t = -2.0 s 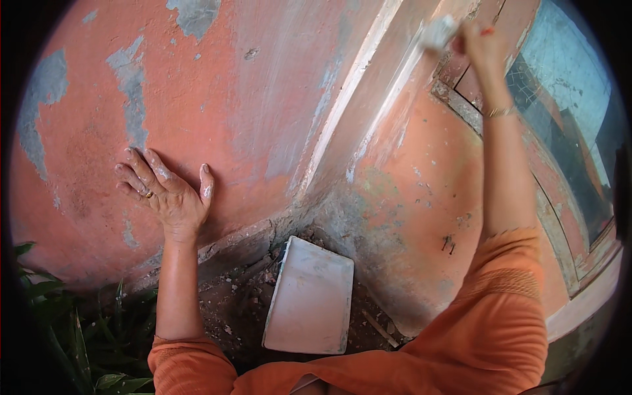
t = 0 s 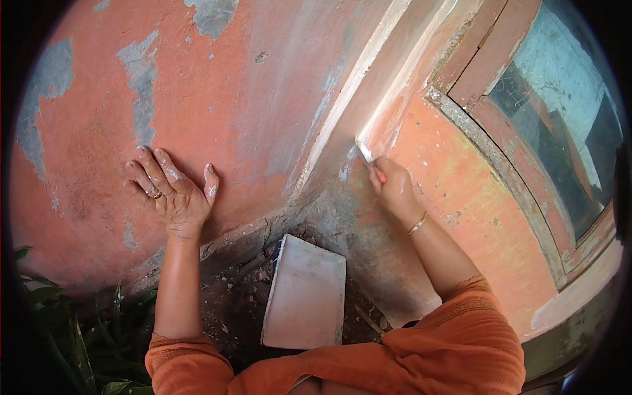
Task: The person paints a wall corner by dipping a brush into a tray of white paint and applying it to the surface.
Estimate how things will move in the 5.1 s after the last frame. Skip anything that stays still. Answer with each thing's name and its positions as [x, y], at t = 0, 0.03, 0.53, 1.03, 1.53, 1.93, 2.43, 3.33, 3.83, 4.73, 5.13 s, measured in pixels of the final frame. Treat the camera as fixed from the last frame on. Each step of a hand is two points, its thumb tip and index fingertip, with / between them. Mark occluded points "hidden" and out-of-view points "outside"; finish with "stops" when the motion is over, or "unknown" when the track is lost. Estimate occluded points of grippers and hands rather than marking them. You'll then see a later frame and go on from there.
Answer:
paintbrush with red handle: [369, 158] [372, 159] [369, 164] [366, 169] [451, 15] [413, 84] [424, 77] [420, 111] [391, 83] [325, 186] [353, 141]
right hand: [376, 160]/[379, 162] [380, 153]/[383, 154] outside [367, 194]/[362, 179] [456, 20]/[457, 18] [412, 104]/[412, 101] [430, 84]/[432, 80] [428, 132]/[431, 116] [389, 114]/[395, 92] [337, 218]/[331, 199] [343, 181]/[348, 161]

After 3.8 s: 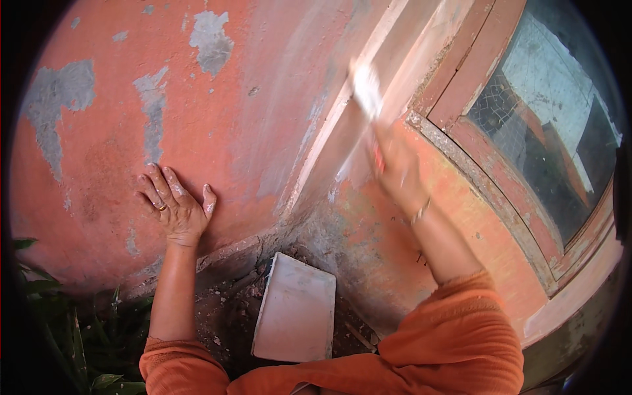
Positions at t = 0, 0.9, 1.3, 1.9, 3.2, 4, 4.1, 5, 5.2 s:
paintbrush with red handle: [372, 111] [314, 207] [338, 165] [293, 231] [309, 275] [341, 241] [376, 199] [314, 191] [360, 107]
right hand: [370, 139]/[375, 119] [325, 236]/[320, 219] [329, 201]/[333, 184] [296, 245]/[299, 234] [312, 276]/[314, 270] [358, 244]/[355, 240] [393, 216]/[390, 207] [321, 189]/[325, 194] [366, 118]/[369, 130]

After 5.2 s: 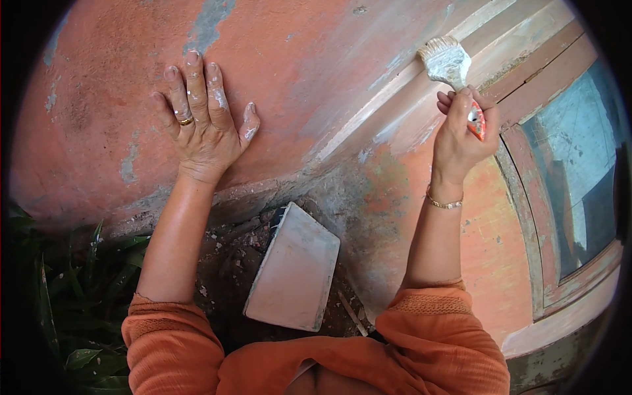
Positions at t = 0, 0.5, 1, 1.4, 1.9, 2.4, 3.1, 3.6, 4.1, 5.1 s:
paintbrush with red handle: [455, 77] [323, 185] [519, 42] [347, 171] [316, 187] [312, 189] [507, 47] [403, 125] [543, 9] hidden
right hand: [459, 90]/[455, 102] [334, 182]/[339, 188] [516, 51]/[513, 56] [340, 179]/[345, 184] [309, 203]/[315, 203] [310, 201]/[316, 201] [517, 51]/[518, 59] [411, 123]/[422, 133] unknown

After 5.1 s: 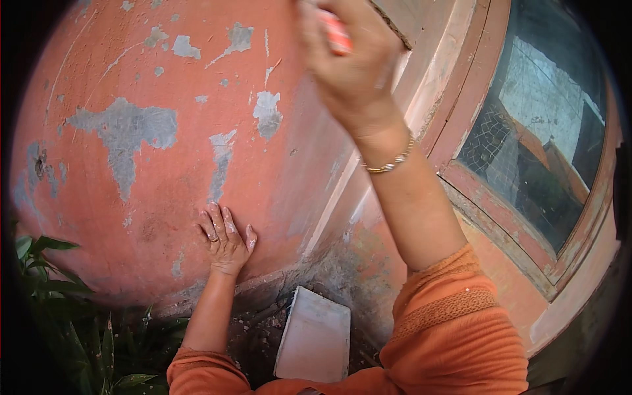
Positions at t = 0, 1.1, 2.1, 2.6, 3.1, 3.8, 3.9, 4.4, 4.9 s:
paintbrush with red handle: [326, 22] [304, 76] [299, 267] [319, 290] [318, 307] [312, 304] [312, 310] [324, 307] [363, 112]
left hand: [245, 224]/[222, 205] [179, 198]/[137, 192] [170, 184]/[119, 180] [149, 177]/[107, 173] unknown
right hand: [310, 16]/[315, 6] [303, 127]/[299, 114] [309, 286]/[305, 280] [325, 288]/[324, 283] [319, 311]/[317, 308] [314, 306]/[315, 306] [314, 312]/[316, 312] [329, 297]/[330, 297] [389, 126]/[381, 117]

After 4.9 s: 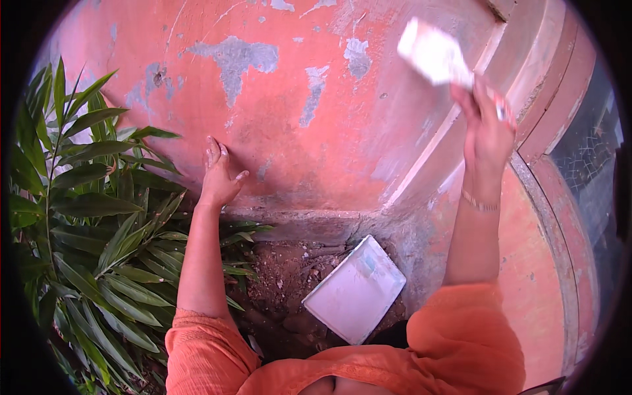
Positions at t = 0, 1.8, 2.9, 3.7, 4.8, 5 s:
paintbrush with red handle: [452, 67] outside outside [458, 8] [425, 11] [340, 126]
right hand: [477, 86]/[470, 76] outside [416, 1]/outside [455, 24]/[456, 13] [417, 33]/[417, 22] [350, 161]/[347, 155]

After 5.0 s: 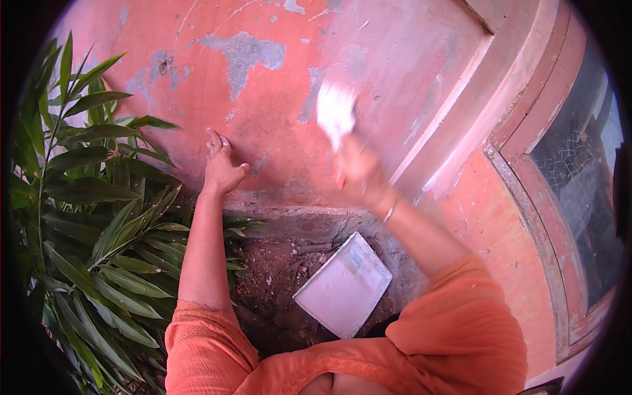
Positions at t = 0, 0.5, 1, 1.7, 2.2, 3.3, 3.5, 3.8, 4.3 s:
paintbrush with red handle: [337, 123] [348, 48] [299, 146] [328, 64] outside outside outside outside [287, 166]
left hand: [246, 162]/[221, 131] [249, 163]/[222, 135] [248, 163]/[223, 134] [262, 157]/[258, 153] [390, 154]/[491, 243] [501, 351]/[534, 320] [409, 348]/[441, 323] [329, 299]/[338, 280] [277, 231]/[278, 206]
right hand: [345, 156]/[343, 151] [358, 56]/[357, 48] [310, 174]/[307, 170] outside outside outside outside outside [287, 193]/[285, 185]

